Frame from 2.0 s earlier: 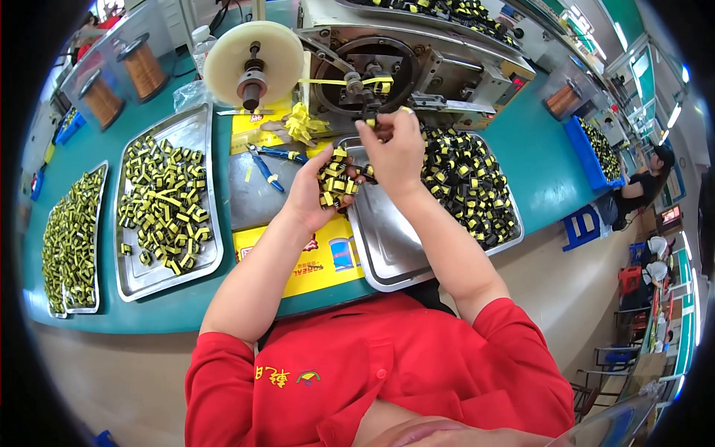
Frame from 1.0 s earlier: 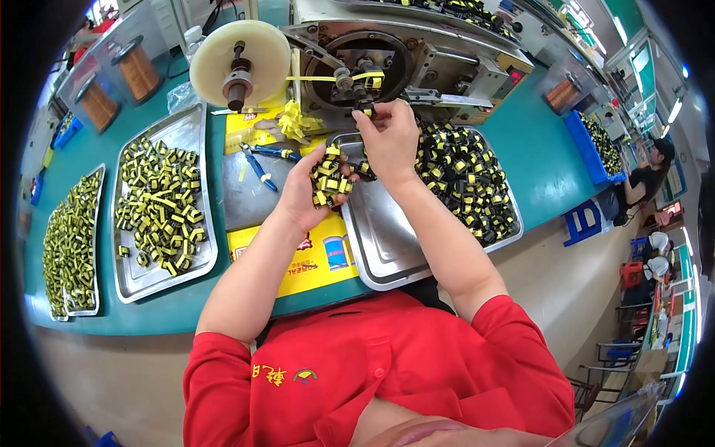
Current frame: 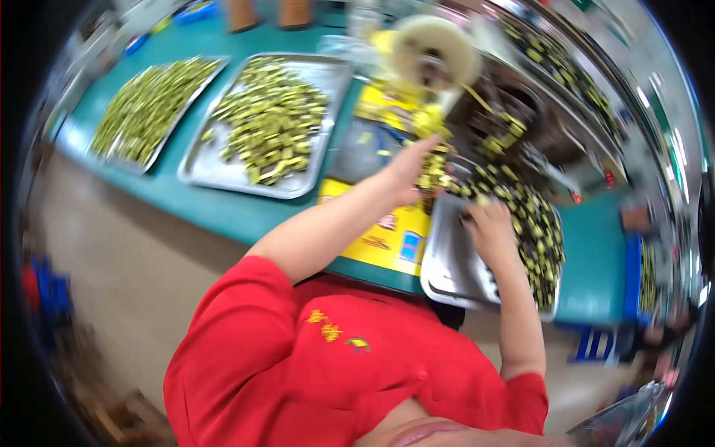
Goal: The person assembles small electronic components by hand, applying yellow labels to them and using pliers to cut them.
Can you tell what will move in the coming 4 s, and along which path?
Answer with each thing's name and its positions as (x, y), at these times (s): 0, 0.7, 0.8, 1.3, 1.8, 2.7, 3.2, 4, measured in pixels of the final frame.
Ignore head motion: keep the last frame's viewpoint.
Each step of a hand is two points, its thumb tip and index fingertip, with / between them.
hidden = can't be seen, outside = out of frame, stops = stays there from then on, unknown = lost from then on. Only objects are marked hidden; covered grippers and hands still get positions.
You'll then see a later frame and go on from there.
bunch of yellow-taped components: hidden hidden hidden hidden hidden hidden (475, 156) (435, 178)
small black and yellow component: (493, 145) (493, 145) (493, 145) (489, 147) (451, 178) (444, 170) hidden hidden
small black and yellow component: hidden (460, 253) (458, 254) (472, 221) (483, 146) (482, 139) (478, 134) hidden
small black and yellow component: hidden hidden hidden hidden hidden hidden (437, 267) (442, 247)
left hand: (429, 134)/(446, 148) (343, 65)/(349, 67) (410, 107)/(422, 127) (474, 127)/(480, 155) (442, 160)/(446, 186) (434, 151)/(443, 174) (471, 123)/(485, 147) (437, 153)/(444, 176)
right hand: (466, 223)/(465, 209) (458, 264)/(458, 246) (458, 263)/(456, 246) (467, 230)/(471, 214) (473, 145)/(492, 151) (457, 231)/(463, 221) (427, 277)/(425, 254) (435, 257)/(436, 238)

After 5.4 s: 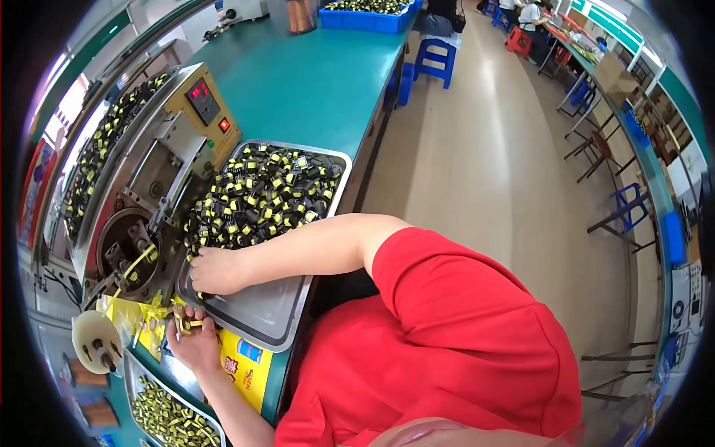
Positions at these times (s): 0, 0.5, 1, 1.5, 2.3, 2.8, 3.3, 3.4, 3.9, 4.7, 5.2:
bunch of yellow-taped components: (188, 324) (159, 279) (201, 317) (202, 316) (172, 280) (197, 316) (204, 321) (203, 317) (194, 325) (197, 316) (198, 315)
small black and yellow component: hidden (202, 296) (179, 262) (166, 250) (150, 270) hidden hidden hidden hidden hidden hidden
small black and yellow component: hidden hidden (248, 282) (248, 282) (221, 286) (203, 288) (160, 264) (158, 260) hidden hidden hidden
small black and yellow component: hidden hidden hidden hidden hidden hidden hidden hidden (220, 296) (222, 295) (162, 258)
left hand: (169, 318)/(181, 311) (145, 273)/(155, 264) (176, 306)/(191, 296) (177, 302)/(191, 297) (153, 273)/(164, 259) (171, 309)/(183, 296) (185, 309)/(191, 297) (185, 306)/(190, 294) (176, 315)/(179, 303) (170, 299)/(190, 300) (176, 301)/(194, 301)
right hand: (212, 292)/(209, 289) (243, 309)/(243, 303) (178, 280)/(172, 263) (159, 267)/(163, 247) (255, 331)/(249, 321) (216, 290)/(208, 281) (164, 267)/(165, 249) (161, 264)/(163, 246) (232, 300)/(215, 295) (234, 301)/(213, 295) (162, 270)/(165, 249)

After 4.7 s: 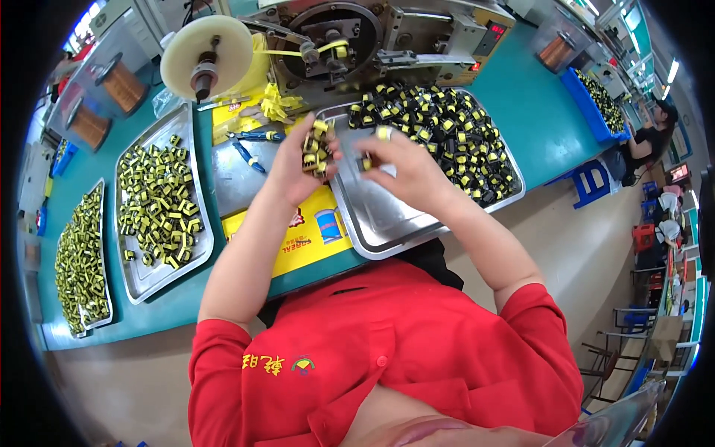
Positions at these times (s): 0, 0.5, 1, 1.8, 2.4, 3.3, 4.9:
bunch of yellow-taped components: (316, 150) (316, 150) (316, 150) (344, 142) (317, 152) (321, 163) (326, 161)
small black and yellow component: (366, 163) (345, 80) (328, 73) hidden hidden hidden hidden
small black and yellow component: hidden hidden (381, 142) (370, 190) (350, 91) (337, 141) (341, 135)
left hand: (310, 113)/(328, 134) (310, 119)/(329, 138) (310, 123)/(332, 123) (327, 97)/(352, 119) (314, 124)/(328, 127) (315, 125)/(337, 132) (338, 140)/(341, 140)
right hand: (368, 177)/(360, 155) (333, 87)/(358, 79) (374, 148)/(385, 128) (371, 197)/(363, 180) (344, 99)/(361, 88) (349, 151)/(349, 133) (344, 154)/(342, 126)

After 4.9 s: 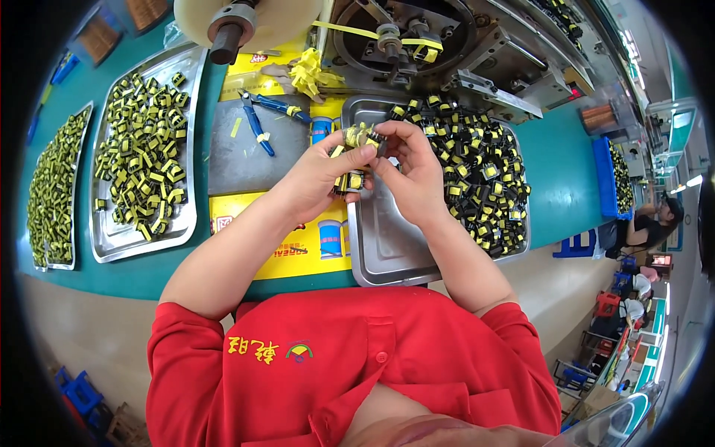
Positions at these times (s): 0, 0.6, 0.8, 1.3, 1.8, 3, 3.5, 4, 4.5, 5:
bunch of yellow-taped components: (350, 168) (349, 174) (347, 172) (345, 171) (362, 168) (346, 157) (346, 164) (360, 182) (365, 199) (362, 198)
small black and yellow component: (375, 142) (374, 139) (372, 136) (395, 128) hidden hidden hidden hidden hidden hidden
small black and yellow component: hidden hidden hidden hidden hidden (414, 182) (396, 199) (416, 193) (399, 185) (397, 183)
left hand: (373, 150)/(373, 146) (360, 131)/(372, 147) (359, 130)/(373, 147) (351, 131)/(368, 146) (376, 132)/(381, 145) (350, 117)/(373, 139) (353, 126)/(372, 145) (380, 156)/(385, 163) (387, 174)/(392, 178) (385, 170)/(390, 179)
right hand: (370, 162)/(379, 130) (369, 158)/(377, 134) (369, 152)/(377, 130) (385, 144)/(398, 123) (409, 129)/(425, 101) (437, 186)/(437, 171) (398, 209)/(398, 188) (408, 211)/(422, 180) (394, 204)/(402, 171) (393, 201)/(409, 176)

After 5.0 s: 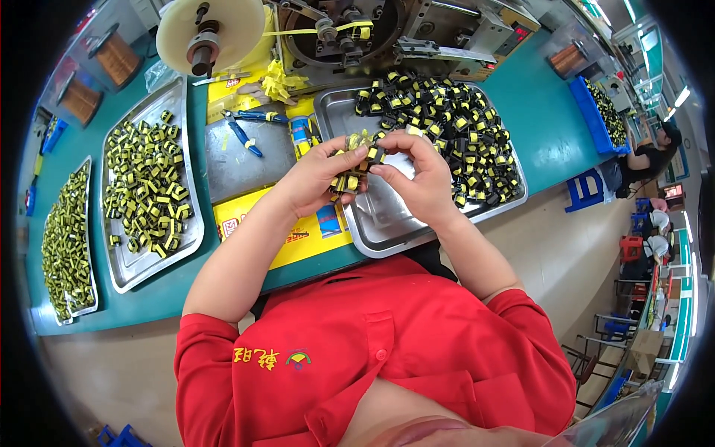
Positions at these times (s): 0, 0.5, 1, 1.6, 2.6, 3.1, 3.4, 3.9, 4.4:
bunch of yellow-taped components: (347, 174) (328, 149) (332, 151) (328, 133) (323, 133) (319, 124) (329, 130) (337, 126) (330, 132)
small black and yellow component: (375, 153) (370, 81) (358, 62) (348, 65) hidden hidden hidden hidden hidden
small black and yellow component: hidden hidden hidden (371, 194) (358, 63) (345, 58) (345, 58) hidden hidden
small black and yellow component: hidden hidden hidden hidden hidden hidden (374, 178) (385, 122) (358, 65)
left hand: (361, 144)/(369, 152) (321, 110)/(345, 127) (330, 117)/(347, 128) (317, 94)/(348, 105) (313, 102)/(333, 106) (300, 100)/(330, 95) (317, 105)/(345, 98) (321, 91)/(352, 100) (312, 98)/(340, 106)
right hand: (376, 170)/(384, 144) (361, 87)/(383, 78) (354, 74)/(372, 64) (373, 206)/(374, 192) (344, 67)/(370, 65) (363, 115)/(362, 99) (379, 190)/(374, 172) (383, 139)/(387, 120) (348, 71)/(373, 67)

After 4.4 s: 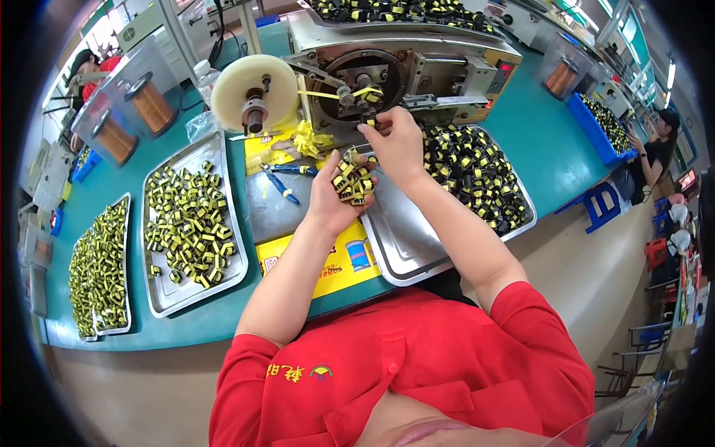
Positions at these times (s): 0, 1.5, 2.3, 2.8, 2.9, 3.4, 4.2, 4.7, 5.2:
bunch of yellow-taped components: hidden hidden hidden hidden hidden (361, 168) (358, 175) (351, 174) (361, 141)
small black and yellow component: (371, 122) (358, 153) (353, 168) (350, 164) (351, 156) hidden hidden hidden hidden
small black and yellow component: hidden (397, 169) (368, 122) (368, 122) (368, 122) hidden hidden hidden hidden
small black and yellow component: hidden hidden hidden (389, 197) (396, 221) (391, 193) (370, 119) (352, 107) hidden
left hand: (335, 152)/(360, 158) (348, 138)/(363, 162) (345, 157)/(361, 175) (342, 155)/(359, 168) (343, 144)/(365, 155) (350, 143)/(369, 158) (350, 153)/(368, 163) (346, 160)/(361, 163) (348, 118)/(369, 133)
right hand: (364, 127)/(383, 122) (393, 179)/(399, 165) (373, 139)/(391, 127) (395, 199)/(396, 188) (398, 218)/(394, 205) (393, 203)/(388, 189) (360, 125)/(379, 118) (397, 201)/(407, 193) (394, 238)/(391, 223)

